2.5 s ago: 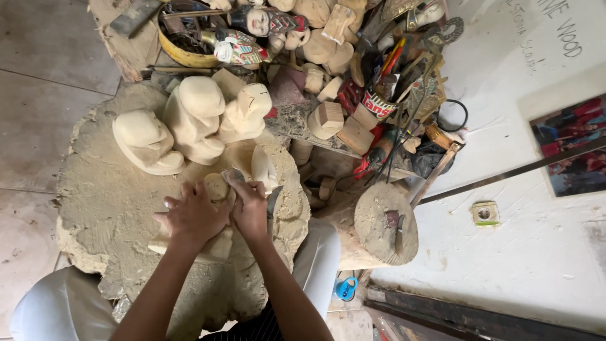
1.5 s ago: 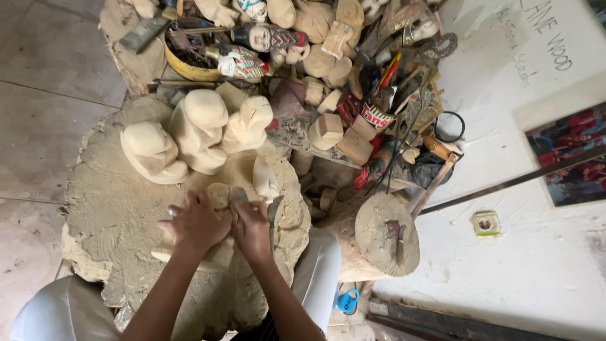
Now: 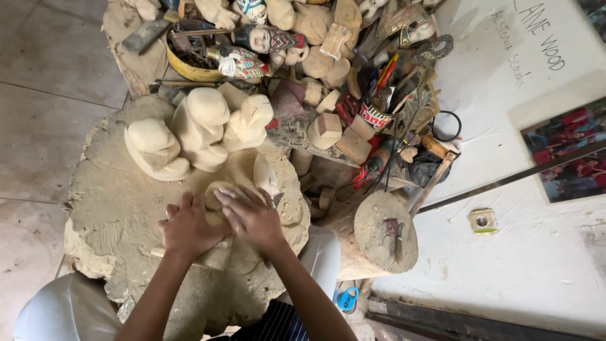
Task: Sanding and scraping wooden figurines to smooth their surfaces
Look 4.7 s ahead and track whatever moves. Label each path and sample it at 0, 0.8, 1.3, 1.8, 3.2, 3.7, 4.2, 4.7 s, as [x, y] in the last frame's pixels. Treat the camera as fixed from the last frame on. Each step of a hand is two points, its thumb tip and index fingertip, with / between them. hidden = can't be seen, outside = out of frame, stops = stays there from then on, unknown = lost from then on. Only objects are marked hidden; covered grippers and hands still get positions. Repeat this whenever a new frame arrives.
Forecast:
pale carved wooden figurine: [206, 225] [183, 219] [175, 218] stops
small piece of sandpaper: [227, 194] [237, 204] [244, 185] [223, 203] [223, 203] [212, 200] [212, 198] [223, 205]
left hand: [234, 228]/[200, 203] [203, 226]/[204, 202] [198, 246]/[200, 208] [209, 242]/[193, 194] [211, 239]/[196, 197] stops
right hand: [225, 209]/[217, 191] [245, 214]/[245, 210] [244, 197]/[240, 187] [241, 215]/[223, 204] [243, 212]/[225, 203] [233, 209]/[211, 198] [234, 209]/[209, 196] [246, 217]/[224, 206]

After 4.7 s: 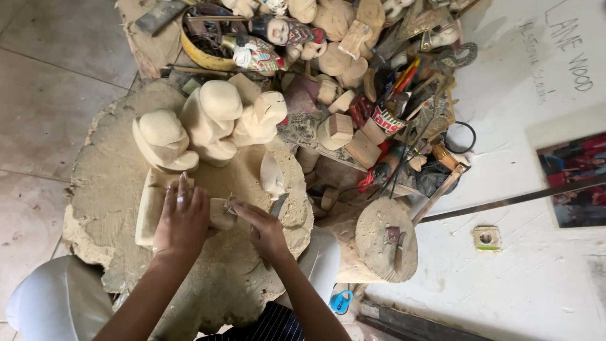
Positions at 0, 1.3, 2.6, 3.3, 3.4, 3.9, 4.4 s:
small piece of sandpaper: [231, 205] [221, 195] [227, 202] stops
right hand: [253, 219]/[232, 206] [242, 210]/[217, 198] [247, 217]/[225, 202] [248, 214]/[223, 201] stops

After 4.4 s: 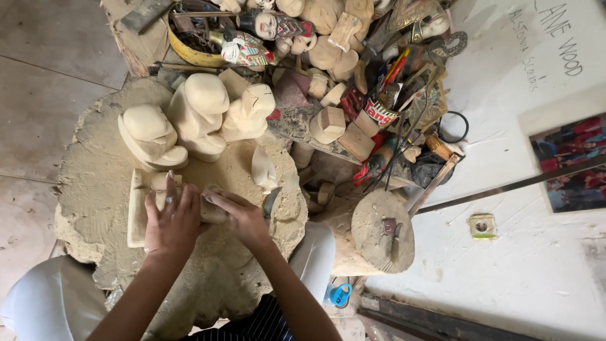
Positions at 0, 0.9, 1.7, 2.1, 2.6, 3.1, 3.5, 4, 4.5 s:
pale carved wooden figurine: [174, 208] [172, 209] [166, 217] [202, 205] [204, 193] [210, 197] [209, 191] [209, 194] [210, 218]
small piece of sandpaper: [210, 193] [216, 215] [236, 203] hidden hidden hidden hidden hidden [244, 211]
left hand: [209, 230]/[192, 193] [198, 222]/[189, 195] [182, 227]/[181, 203] [223, 222]/[192, 194] [219, 219]/[200, 179] [198, 232]/[185, 170] [198, 218]/[178, 173] [214, 217]/[195, 171] [179, 164]/[205, 113]
right hand: [232, 206]/[208, 195] [226, 225]/[211, 215] [235, 217]/[239, 192] [214, 214]/[221, 178] [240, 166]/[234, 172] [232, 203]/[233, 185] [221, 217]/[234, 178] [234, 202]/[235, 174] [283, 180]/[246, 137]

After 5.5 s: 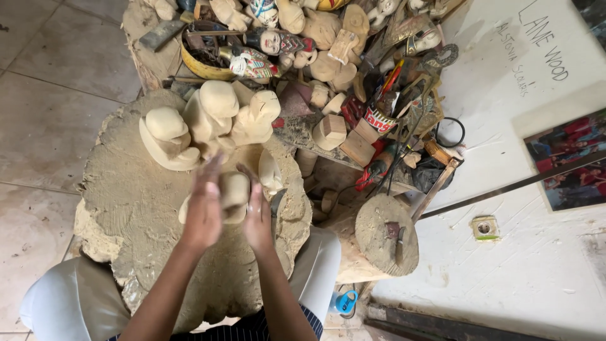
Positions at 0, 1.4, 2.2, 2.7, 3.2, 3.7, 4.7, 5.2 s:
pale carved wooden figurine: [225, 199] [224, 195] [221, 196] [217, 228] [191, 235] [190, 238] [225, 214] [240, 196]
left hand: [206, 172]/[219, 151] [218, 184]/[217, 161] [250, 192]/[235, 172] [233, 231]/[228, 205] [182, 264]/[182, 235] [166, 272]/[162, 237] [183, 188]/[195, 162] [154, 197]/[195, 170]
right hand: [258, 183]/[243, 164] [253, 176]/[247, 171] [249, 183]/[242, 179] [240, 232]/[241, 209] [203, 243]/[192, 224] [231, 217]/[224, 197] [262, 208]/[240, 196] [273, 164]/[260, 176]

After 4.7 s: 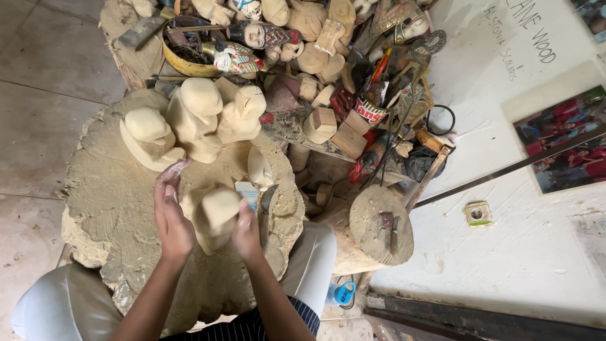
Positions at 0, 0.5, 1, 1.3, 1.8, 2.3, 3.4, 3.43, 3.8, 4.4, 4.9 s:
pale carved wooden figurine: [214, 216] [227, 198] [230, 202] [224, 193] [215, 191] [208, 185] [210, 207] [210, 207] [220, 202] [206, 196] [210, 182]
left hand: [167, 193]/[178, 166] [139, 204]/[180, 174] [230, 214]/[215, 181] [225, 188]/[207, 178] [199, 202]/[186, 192] [186, 190]/[182, 187] [178, 173]/[198, 175] [180, 173]/[195, 175] [188, 184]/[189, 178] [163, 179]/[187, 189] [196, 190]/[186, 176]
right hand: [252, 208]/[228, 198] [260, 163]/[249, 176] [267, 183]/[256, 165] [222, 207]/[237, 185] [245, 192]/[241, 187] [238, 199]/[244, 173] [204, 212]/[255, 157] [211, 205]/[255, 160] [251, 177]/[231, 177] [237, 196]/[225, 209] [235, 190]/[237, 179]

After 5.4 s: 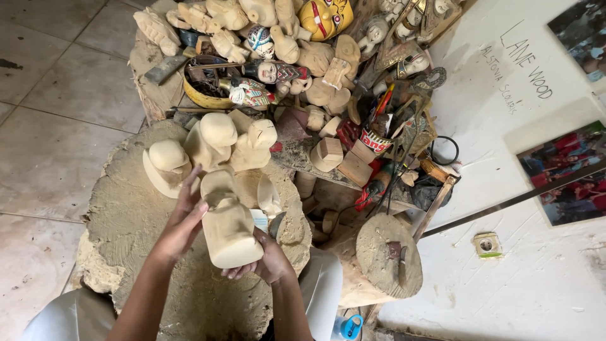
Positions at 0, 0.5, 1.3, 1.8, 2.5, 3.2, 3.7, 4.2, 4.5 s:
pale carved wooden figurine: [228, 221] [224, 214] [216, 223] [207, 220] [198, 220] [194, 224] [214, 228] [210, 240] [209, 244]
small piece of sandpaper: [259, 222] [259, 222] [259, 222] [263, 222] [255, 211] [210, 226] [233, 232] [239, 228] [223, 239]
left hand: [206, 207]/[199, 166] [219, 191]/[188, 180] [228, 205]/[209, 171] [217, 188]/[193, 177] [183, 183]/[181, 164] [187, 189]/[177, 180] [191, 202]/[178, 201] [185, 222]/[170, 217] [191, 232]/[191, 229]
right hand: [252, 226]/[221, 257] [289, 223]/[263, 212] [220, 236]/[242, 203] [243, 223]/[250, 208] [258, 221]/[259, 208] [218, 251]/[211, 224] [233, 254]/[232, 233] [239, 241]/[233, 225] [240, 253]/[223, 238]

